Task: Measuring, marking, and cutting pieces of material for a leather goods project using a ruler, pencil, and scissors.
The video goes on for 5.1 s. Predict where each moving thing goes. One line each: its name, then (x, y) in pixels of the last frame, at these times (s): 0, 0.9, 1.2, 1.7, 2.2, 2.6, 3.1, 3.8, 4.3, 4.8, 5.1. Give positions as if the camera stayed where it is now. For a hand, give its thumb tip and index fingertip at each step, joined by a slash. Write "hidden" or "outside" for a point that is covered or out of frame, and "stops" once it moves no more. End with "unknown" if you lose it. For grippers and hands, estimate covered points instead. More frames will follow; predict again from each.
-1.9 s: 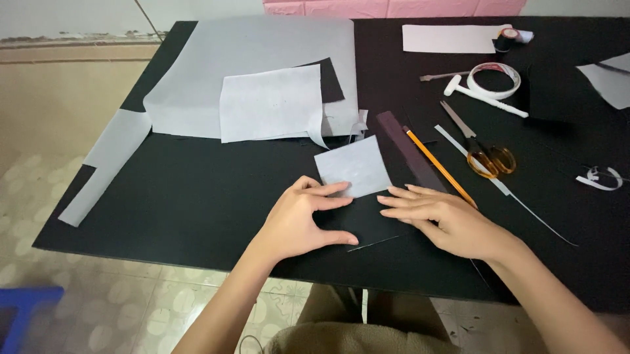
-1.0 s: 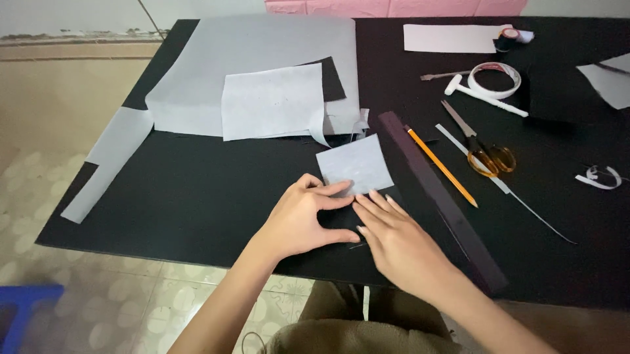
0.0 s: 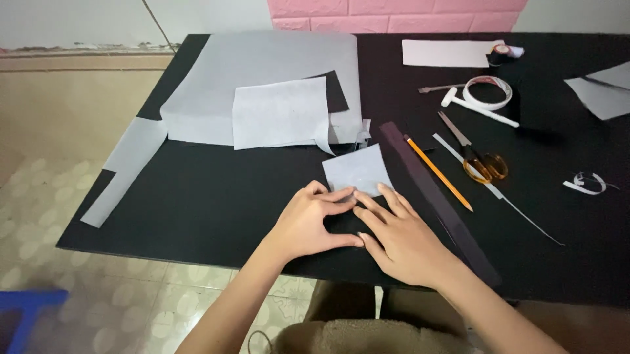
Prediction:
black leather piece with grey backing: (360, 183) (360, 193) (361, 192) (362, 192) (370, 196) (370, 195) (367, 197) (367, 199) (370, 190) (368, 193) (368, 195)
small white mallet: (474, 108) (474, 108) (474, 108) (474, 108) (474, 108) (472, 107) (423, 94) (413, 100) (433, 152) (416, 184) (411, 179)
metal pronged stitching chisel: (439, 88) (439, 88) (439, 88) (439, 88) (439, 88) (439, 88) hidden hidden (401, 175) (405, 199) (405, 194)
left hand: (361, 248)/(354, 202) (343, 210)/(349, 203) (356, 232)/(354, 203) (359, 242)/(354, 200) (358, 241)/(355, 200) (358, 240)/(356, 200) (348, 213)/(350, 214) (344, 222)/(352, 211) (360, 234)/(355, 198) (358, 241)/(355, 202) (358, 242)/(354, 203)
right hand: (365, 237)/(352, 211) (364, 235)/(352, 217) (360, 235)/(346, 211) (354, 256)/(346, 210) (487, 119)/(486, 106) (494, 124)/(487, 112) (444, 96)/(432, 90) (427, 111)/(418, 90) (425, 164)/(398, 172) (396, 208)/(395, 224) (399, 203)/(401, 218)

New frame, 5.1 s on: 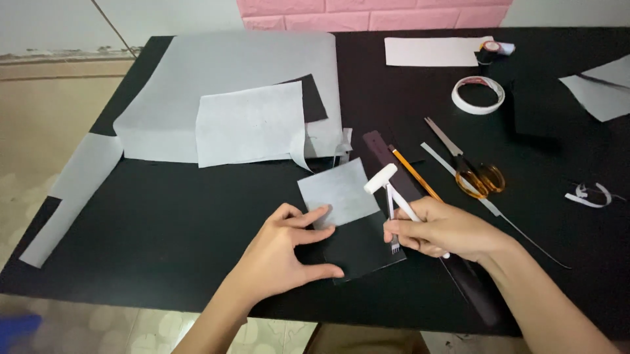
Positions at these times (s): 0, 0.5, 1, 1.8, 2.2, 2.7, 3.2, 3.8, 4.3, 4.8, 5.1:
black leather piece with grey backing: (350, 220) (349, 220) (350, 221) (352, 221) (357, 220) (355, 220) (381, 241) (324, 264) (340, 234) (367, 275) (342, 284)
small white mallet: (399, 200) (404, 205) (406, 205) (449, 171) (456, 171) (463, 172) (477, 164) (450, 176) (456, 173) (455, 170) (425, 194)
metal pronged stitching chisel: (392, 218) (396, 223) (397, 224) (428, 179) (432, 174) (437, 171) (447, 167) (429, 176) (432, 178) (431, 180) (411, 210)
left hand: (340, 277)/(335, 228) (339, 276)/(333, 230) (338, 275)/(332, 229) (340, 278)/(333, 229) (372, 284)/(346, 214) (352, 260)/(365, 260) (335, 218)/(322, 203) (326, 269)/(303, 288) (340, 253)/(324, 235) (357, 266)/(347, 275) (349, 264)/(332, 267)
right hand: (385, 227)/(389, 245) (393, 229)/(401, 253) (393, 232)/(399, 254) (421, 188)/(414, 205) (424, 185)/(413, 190) (428, 181)/(422, 183) (436, 170)/(430, 185) (423, 186)/(409, 196) (425, 181)/(412, 191) (424, 178)/(420, 196) (401, 205)/(394, 224)

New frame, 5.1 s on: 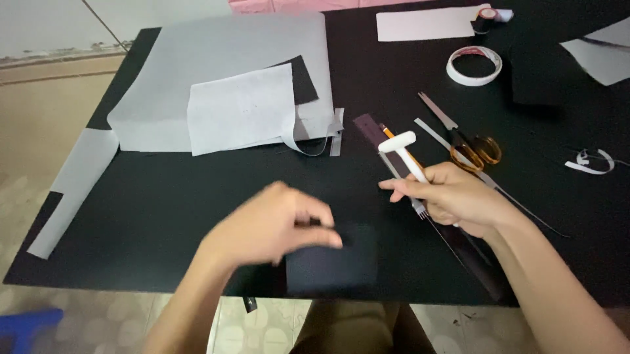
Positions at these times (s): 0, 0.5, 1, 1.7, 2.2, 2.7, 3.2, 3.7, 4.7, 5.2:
black leather piece with grey backing: (333, 259) (350, 233) stops
small white mallet: (411, 163) (413, 164) (408, 177) (404, 186) (401, 190) (394, 196) (387, 196) (392, 194) (379, 217) (379, 213)
metal pronged stitching chisel: (402, 183) (404, 181) (399, 195) (396, 206) (395, 210) (388, 213) (383, 213) (386, 211) (387, 227) (386, 224)
left hand: (339, 239)/(323, 243) (356, 222)/(334, 220) (354, 222)/(331, 219) (356, 225)/(334, 218) (356, 226)/(336, 218) (357, 226)/(341, 204) (351, 273)/(355, 209) (350, 264)/(358, 211) (351, 266)/(356, 214) (350, 261)/(354, 214)
right hand: (391, 178)/(386, 199) (398, 183)/(387, 200) (397, 195)/(397, 223) (394, 207)/(409, 234) (392, 214)/(382, 236) (385, 218)/(379, 239) (379, 222)/(373, 238) (383, 213)/(378, 236) (382, 256)/(372, 239) (382, 251)/(370, 235)

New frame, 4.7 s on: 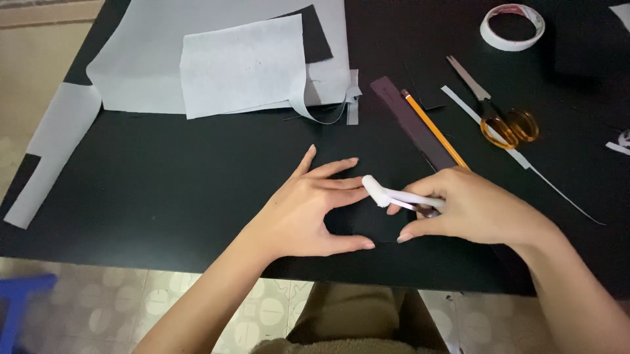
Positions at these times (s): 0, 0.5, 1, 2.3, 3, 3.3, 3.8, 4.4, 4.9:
black leather piece with grey backing: (366, 216) (367, 213) (366, 212) (371, 221) (372, 220) (372, 221) (374, 222) (375, 222) (390, 206)
small white mallet: (399, 196) (399, 191) (400, 190) (413, 185) (416, 185) (417, 187) (425, 209) (427, 214) (425, 214)
metal pronged stitching chisel: (408, 206) (406, 203) (405, 202) (409, 201) (410, 202) (409, 203) (414, 217) stops
left hand: (368, 248)/(375, 191) (368, 242)/(373, 192) (369, 242)/(373, 191) (368, 239)/(384, 213) (369, 239)/(385, 213) (368, 239)/(385, 213) (370, 241)/(385, 214) (369, 242)/(385, 215) (400, 242)/(393, 231)
right hand: (401, 238)/(389, 219) (401, 232)/(387, 215) (402, 232)/(387, 215) (402, 209)/(406, 233) (404, 211)/(397, 224) (404, 213)/(404, 228) (405, 233)/(401, 239) stops

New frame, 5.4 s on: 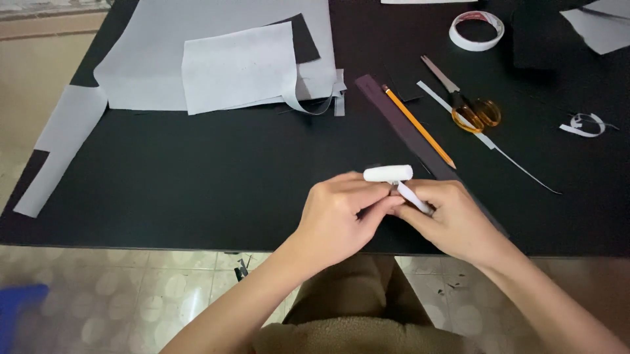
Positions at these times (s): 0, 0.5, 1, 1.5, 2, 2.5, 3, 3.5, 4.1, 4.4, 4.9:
small white mallet: (405, 190) (432, 189) (439, 185) (435, 182) (437, 179) (438, 151) (358, 136) (357, 133) (352, 135) (355, 133) (372, 117)
left hand: (395, 198)/(396, 200) (403, 211)/(404, 198) (402, 209)/(403, 195) (400, 209)/(400, 195) (400, 208)/(397, 197) (402, 209)/(395, 203) (401, 206)/(404, 202) (404, 193)/(375, 207) (402, 198)/(373, 221) (404, 207)/(373, 227) (394, 201)/(395, 203)
right hand: (397, 206)/(400, 216) (462, 211)/(438, 190) (468, 212)/(444, 180) (469, 207)/(445, 182) (471, 200)/(447, 178) (464, 181)/(438, 161) (351, 157)/(345, 150) (363, 171)/(345, 148) (344, 167)/(342, 150) (344, 174)/(341, 151) (370, 161)/(352, 153)

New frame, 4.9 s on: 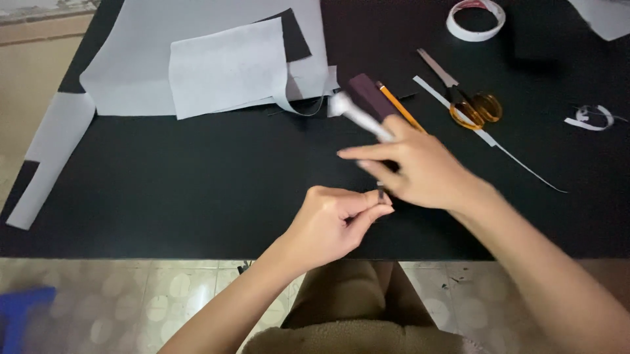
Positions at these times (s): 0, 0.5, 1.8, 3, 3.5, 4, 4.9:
black leather piece with grey backing: (356, 179) (357, 182) (379, 197) (359, 214) (359, 218) (359, 220) (354, 216)
small white mallet: (364, 119) (391, 161) (414, 152) (421, 153) stops
metal pronged stitching chisel: (381, 194) (395, 197) (392, 188) (360, 181) (372, 188) (378, 185) (374, 181)
dark translucent ruler: (376, 101) (420, 139) (445, 147) stops
orange pencil: (405, 112) (419, 125) (422, 117) stops
left hand: (388, 207)/(390, 209) (396, 210)/(382, 215) (397, 208)/(386, 214) (367, 186)/(374, 191) (377, 193)/(386, 190) (384, 191)/(392, 185) (384, 181)/(383, 199)
right hand: (364, 164)/(346, 156) (395, 217)/(367, 189) (403, 194)/(395, 157) (391, 215)/(364, 193) (388, 216)/(363, 194) (389, 217)/(367, 199) (387, 216)/(366, 199)

